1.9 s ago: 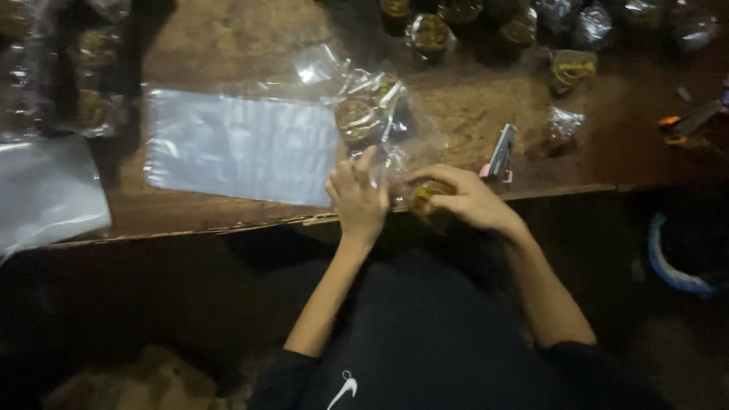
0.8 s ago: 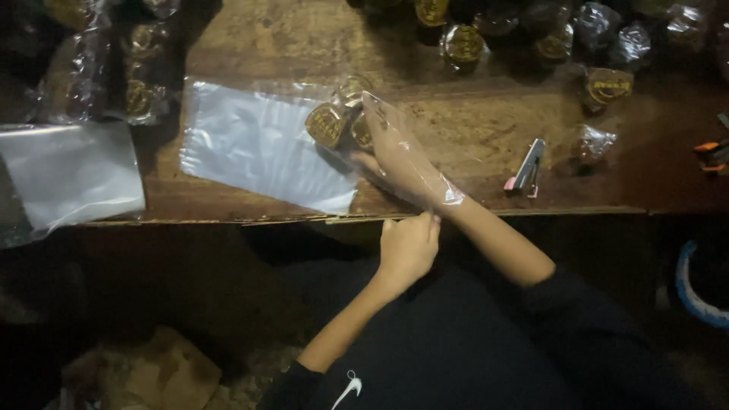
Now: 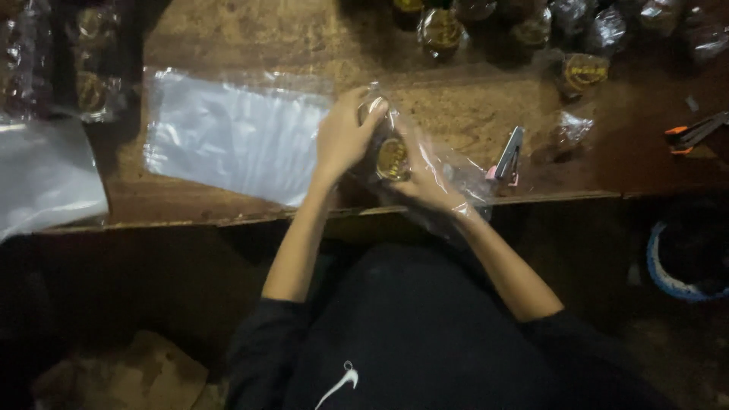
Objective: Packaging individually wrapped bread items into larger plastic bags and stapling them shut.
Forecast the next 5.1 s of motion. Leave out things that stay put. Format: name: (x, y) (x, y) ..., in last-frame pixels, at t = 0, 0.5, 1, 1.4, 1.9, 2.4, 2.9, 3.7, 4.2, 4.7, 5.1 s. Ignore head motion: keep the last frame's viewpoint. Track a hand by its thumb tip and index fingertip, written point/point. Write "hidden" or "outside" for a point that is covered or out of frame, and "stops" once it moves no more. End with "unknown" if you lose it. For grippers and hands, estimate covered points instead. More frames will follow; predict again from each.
clear plastic bag: (412, 159) (408, 152) (404, 152) (401, 150) (385, 142) (369, 110) (367, 110) (356, 112) (356, 115) (352, 117) (360, 134)
wrapped bread with yellow label: (393, 157) (391, 155) (393, 157) (392, 145) (377, 134) (361, 97) (362, 101) (358, 103) (360, 100) (356, 96) (353, 109)
wrapped brown bread: (572, 132) (572, 132) (572, 132) (572, 132) (575, 128) (487, 87) (464, 116) hidden hidden hidden hidden
wrapped bread with yellow label: (583, 74) (583, 74) (583, 74) (583, 74) (583, 74) (587, 71) (467, 94) (419, 132) (389, 156) (356, 136) (357, 150)
left hand: (387, 104)/(369, 90) (377, 104)/(370, 83) (389, 130)/(379, 89) (407, 160)/(382, 98) (379, 157)/(373, 96) (424, 161)/(401, 142) (433, 166)/(396, 167) (412, 184)/(411, 176) (392, 198)/(374, 202) (415, 213)/(408, 224) (385, 176)/(380, 171)
right hand: (384, 187)/(395, 123) (379, 180)/(395, 119) (392, 188)/(404, 125) (404, 174)/(401, 127) (570, 116)/(612, 111) (571, 60)/(616, 70) (447, 108)/(475, 79) (414, 142)/(393, 146) (389, 179)/(377, 149) (369, 154)/(361, 131) (381, 181)/(374, 144)

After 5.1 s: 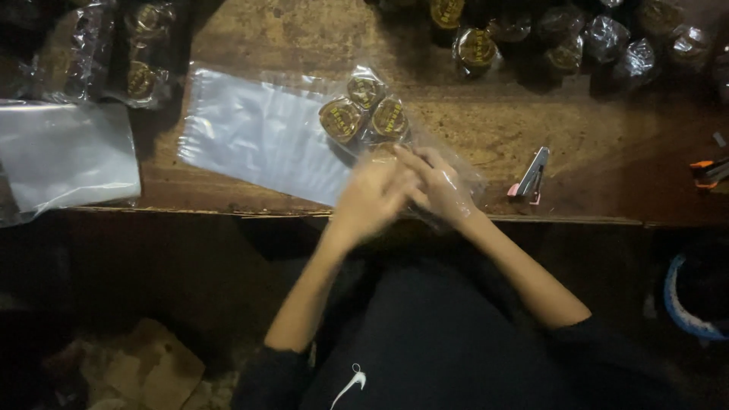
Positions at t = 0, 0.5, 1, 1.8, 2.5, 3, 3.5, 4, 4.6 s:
clear plastic bag: (390, 142) (391, 143) (385, 141) (385, 139) (382, 135) (387, 137) (394, 139) (409, 138) (408, 131)
wrapped bread with yellow label: (388, 117) (380, 117) (376, 109) (381, 107) (385, 115) (389, 117) (392, 116) (403, 116) (400, 108)
wrapped bread with yellow label: (385, 157) (391, 160) (385, 151) (388, 144) (381, 155) (383, 154) (388, 155) (412, 157) (413, 147)
wrapped bread with yellow label: (475, 50) (475, 50) (473, 50) (489, 41) (482, 217) (488, 168) (458, 223) (449, 151) (430, 117)
left hand: (413, 183)/(407, 178) (392, 152)/(391, 115) (392, 156)/(388, 110) (390, 153)/(393, 112) (441, 205)/(443, 175) (449, 190)/(419, 172) (441, 184)/(456, 160) (489, 170)/(497, 151) (486, 173)/(498, 151)
right hand: (404, 190)/(400, 154) (411, 179)/(397, 134) (461, 62)/(503, 47) (470, 48)/(488, 35) (501, 219)/(466, 186) (482, 184)/(503, 143) (470, 228)/(447, 197) (465, 172)/(461, 167) (461, 137)/(466, 124)

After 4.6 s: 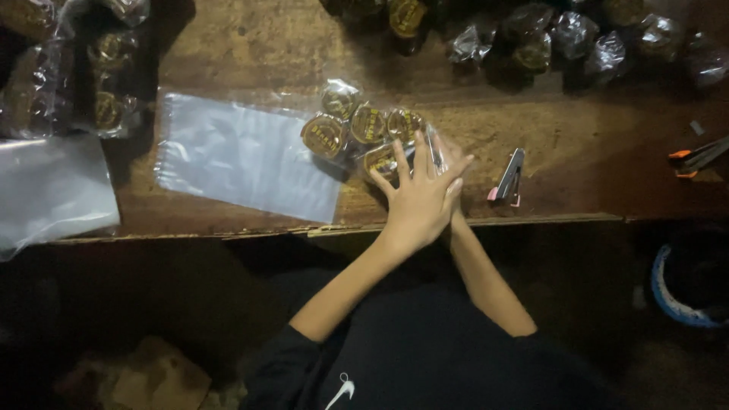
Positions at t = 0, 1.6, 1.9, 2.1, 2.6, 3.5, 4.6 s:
clear plastic bag: (382, 142) (388, 146) (387, 149) (391, 146) (391, 147) (390, 149) (400, 161)
left hand: (460, 182)/(471, 158) (455, 151)/(461, 139) (403, 136)/(413, 111) (391, 156)/(401, 122) (394, 161)/(407, 120) (418, 125)/(441, 92) (405, 157)/(392, 145)
right hand: (435, 145)/(441, 131) (432, 175)/(439, 178) (424, 155)/(437, 134) (409, 161)/(419, 133) (404, 160)/(409, 135) (417, 169)/(405, 150) (532, 74)/(548, 68)

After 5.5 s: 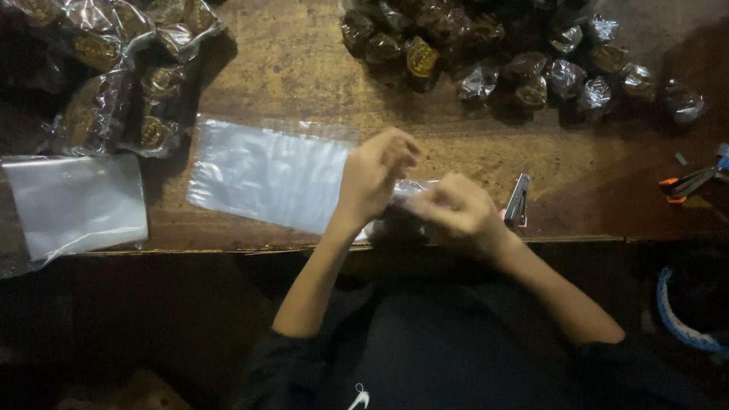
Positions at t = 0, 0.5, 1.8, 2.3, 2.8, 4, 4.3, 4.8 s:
clear plastic bag: (404, 203) (424, 191) (409, 190) (409, 194) (435, 198) (438, 190) (434, 192) (36, 30)
wrapped bread with yellow label: hidden hidden hidden (407, 193) (430, 192) (432, 188) (439, 194) hidden
pink and silver stapler: (517, 202) (517, 202) (517, 202) (517, 199) (439, 99) (496, 117) (522, 152) (521, 151)
left hand: (419, 164)/(419, 160) (429, 179)/(423, 145) (414, 171)/(408, 151) (399, 153)/(394, 151) (416, 149)/(408, 143) (407, 166)/(380, 148) (446, 187)/(393, 171) (75, 46)/(74, 2)
right hand: (417, 213)/(410, 207) (435, 175)/(437, 181) (438, 154)/(441, 152) (501, 204)/(526, 196) (442, 76)/(426, 112) (527, 91)/(486, 113) (510, 150)/(533, 148) (511, 152)/(527, 151)

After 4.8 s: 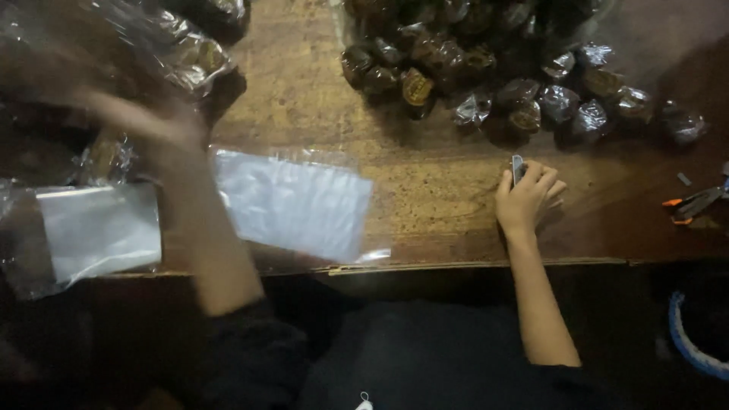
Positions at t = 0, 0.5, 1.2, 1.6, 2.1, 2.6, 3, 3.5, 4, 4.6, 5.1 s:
pink and silver stapler: (517, 173) (562, 194) (595, 219) stops
clear plastic bag: (292, 205) (292, 205) (292, 205) (292, 205) (289, 192) (292, 197) (332, 186) (344, 188) (348, 189) (370, 178) (397, 183)
wrapped bread with yellow label: (524, 117) (524, 117) (524, 117) (509, 135) (442, 183) (477, 179) (453, 200) (447, 210) (433, 219) (461, 237) (415, 209)
wrapped brown bread: (470, 110) (470, 110) (470, 110) (472, 112) (408, 124) stops
wrapped brown bread: (518, 93) (518, 93) (518, 93) (513, 103) (439, 144) stops
wrapped brown bread: (685, 125) (685, 125) (679, 96) (627, 112) (552, 136) stops
wrapped bread with yellow label: (634, 105) (634, 105) (634, 105) (607, 137) (556, 173) stops
wrapped brown bread: (589, 121) (589, 121) (589, 121) (559, 152) (517, 194) (517, 200) stops
left hand: (100, 86)/(102, 48) (374, 215)/(367, 194) (401, 234)/(382, 215) (394, 231)/(378, 218) (371, 217)/(360, 215) (413, 230)/(395, 217) (399, 223)/(382, 226) (430, 228)/(419, 205) (414, 225)/(408, 204) (408, 237)/(402, 218) (436, 238)/(446, 225)
right hand: (509, 173)/(525, 172) (553, 199)/(569, 193) (676, 65)/(701, 77) (553, 68)/(580, 64) (448, 166)/(462, 172) (453, 185)/(477, 176) (435, 207)/(458, 179) (429, 226)/(456, 189) (429, 228)/(445, 193) (461, 239)/(462, 214) (411, 224)/(432, 188)

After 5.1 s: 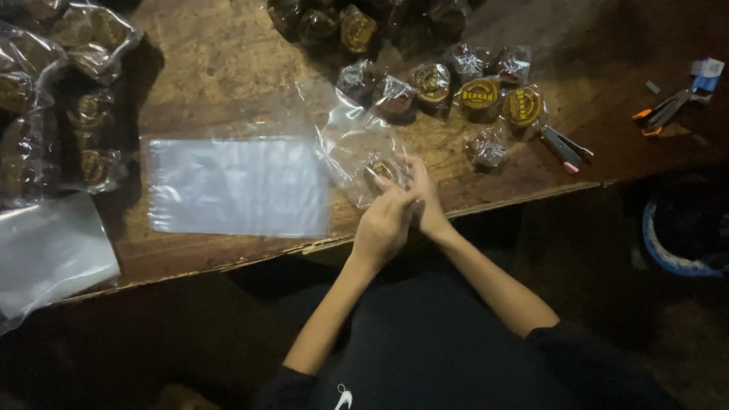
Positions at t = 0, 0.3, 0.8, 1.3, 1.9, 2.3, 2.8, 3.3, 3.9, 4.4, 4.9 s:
clear plastic bag: (359, 148) (373, 162) (372, 164) (363, 162) (366, 161) (363, 162) (384, 173) (367, 152) (363, 152) (368, 153) (364, 162)
wrapped bread with yellow label: (384, 173) (378, 179) (367, 181) (359, 174) hidden hidden hidden hidden (358, 157) (353, 155) (349, 153)
wrapped brown bread: (467, 61) (467, 61) (467, 61) (467, 61) (467, 61) (467, 61) (467, 61) (464, 81) hidden hidden hidden
wrapped bread with yellow label: (478, 97) (478, 97) (478, 97) (477, 144) (408, 175) (387, 172) (381, 156) (371, 140) stops
wrapped bread with yellow label: (522, 107) (522, 107) (522, 107) (522, 107) (522, 107) (522, 107) (513, 103) (487, 88) (395, 202) (377, 214) (491, 168)
wrapped brown bread: (486, 148) (486, 148) (486, 134) (460, 144) hidden hidden hidden hidden hidden hidden hidden
left hand: (409, 201)/(416, 186) (396, 203)/(394, 173) (387, 199)/(378, 180) (388, 189)/(384, 158) (417, 183)/(418, 154) (397, 182)/(410, 162) (391, 209)/(379, 169) (384, 181)/(379, 145) (378, 198)/(374, 197) (358, 145)/(350, 134) (396, 203)/(349, 162)
right hand: (381, 190)/(397, 147) (398, 189)/(393, 187) (471, 147)/(485, 116) (458, 169)/(467, 139) (418, 179)/(415, 164) (428, 180)/(424, 173) (492, 107)/(528, 86) (456, 115)/(484, 75) (390, 204)/(389, 176) (375, 209)/(366, 178) (472, 177)/(486, 151)

